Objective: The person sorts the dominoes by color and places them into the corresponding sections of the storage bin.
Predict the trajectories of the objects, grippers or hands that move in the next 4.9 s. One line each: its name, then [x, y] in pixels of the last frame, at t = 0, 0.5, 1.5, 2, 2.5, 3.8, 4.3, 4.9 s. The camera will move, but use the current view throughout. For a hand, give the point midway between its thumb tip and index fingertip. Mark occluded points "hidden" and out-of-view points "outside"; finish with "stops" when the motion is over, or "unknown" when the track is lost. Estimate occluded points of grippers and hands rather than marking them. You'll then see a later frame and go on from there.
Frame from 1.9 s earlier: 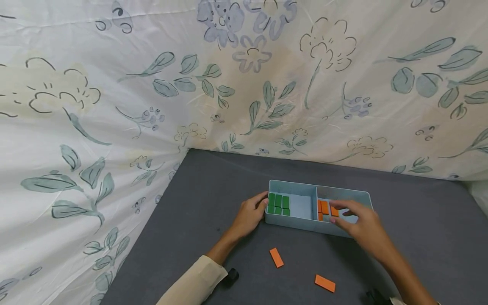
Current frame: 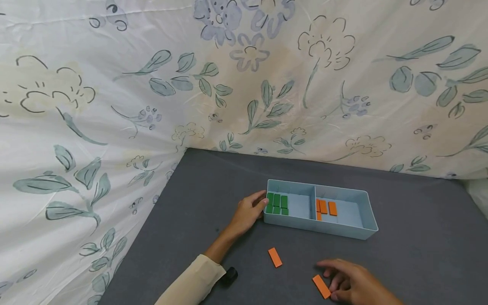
orange domino: [322, 286] [320, 287] [319, 279] [324, 259] [329, 238] [334, 210] [332, 208] [329, 212]
right hand: [325, 283] [316, 287] [315, 280] [322, 257] [330, 238] [336, 209] [334, 206] [330, 210]

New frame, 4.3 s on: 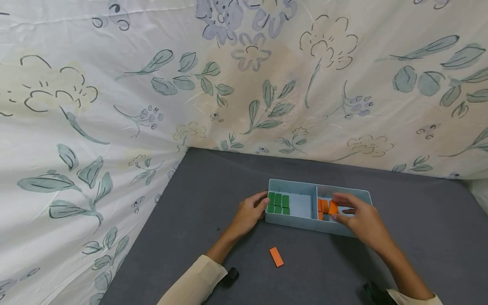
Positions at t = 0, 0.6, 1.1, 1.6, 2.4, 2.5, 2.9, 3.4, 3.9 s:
orange domino: [333, 208] [331, 212] [329, 215] stops
right hand: [336, 206] [331, 210] [331, 213] [331, 212] [333, 206] [333, 205] [328, 211] [312, 224] [297, 236]

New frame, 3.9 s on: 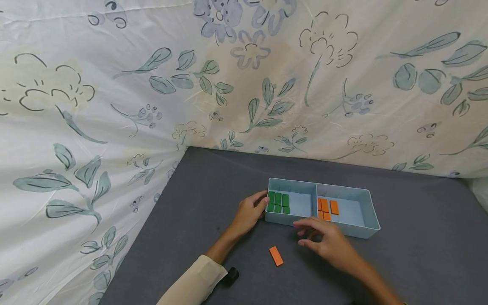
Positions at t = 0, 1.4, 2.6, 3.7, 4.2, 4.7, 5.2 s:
orange domino: [276, 256] [276, 256] [288, 251] [327, 226] [337, 216] stops
right hand: [298, 236] [274, 256] [286, 252] [328, 225] [338, 215] [340, 208] [337, 208]

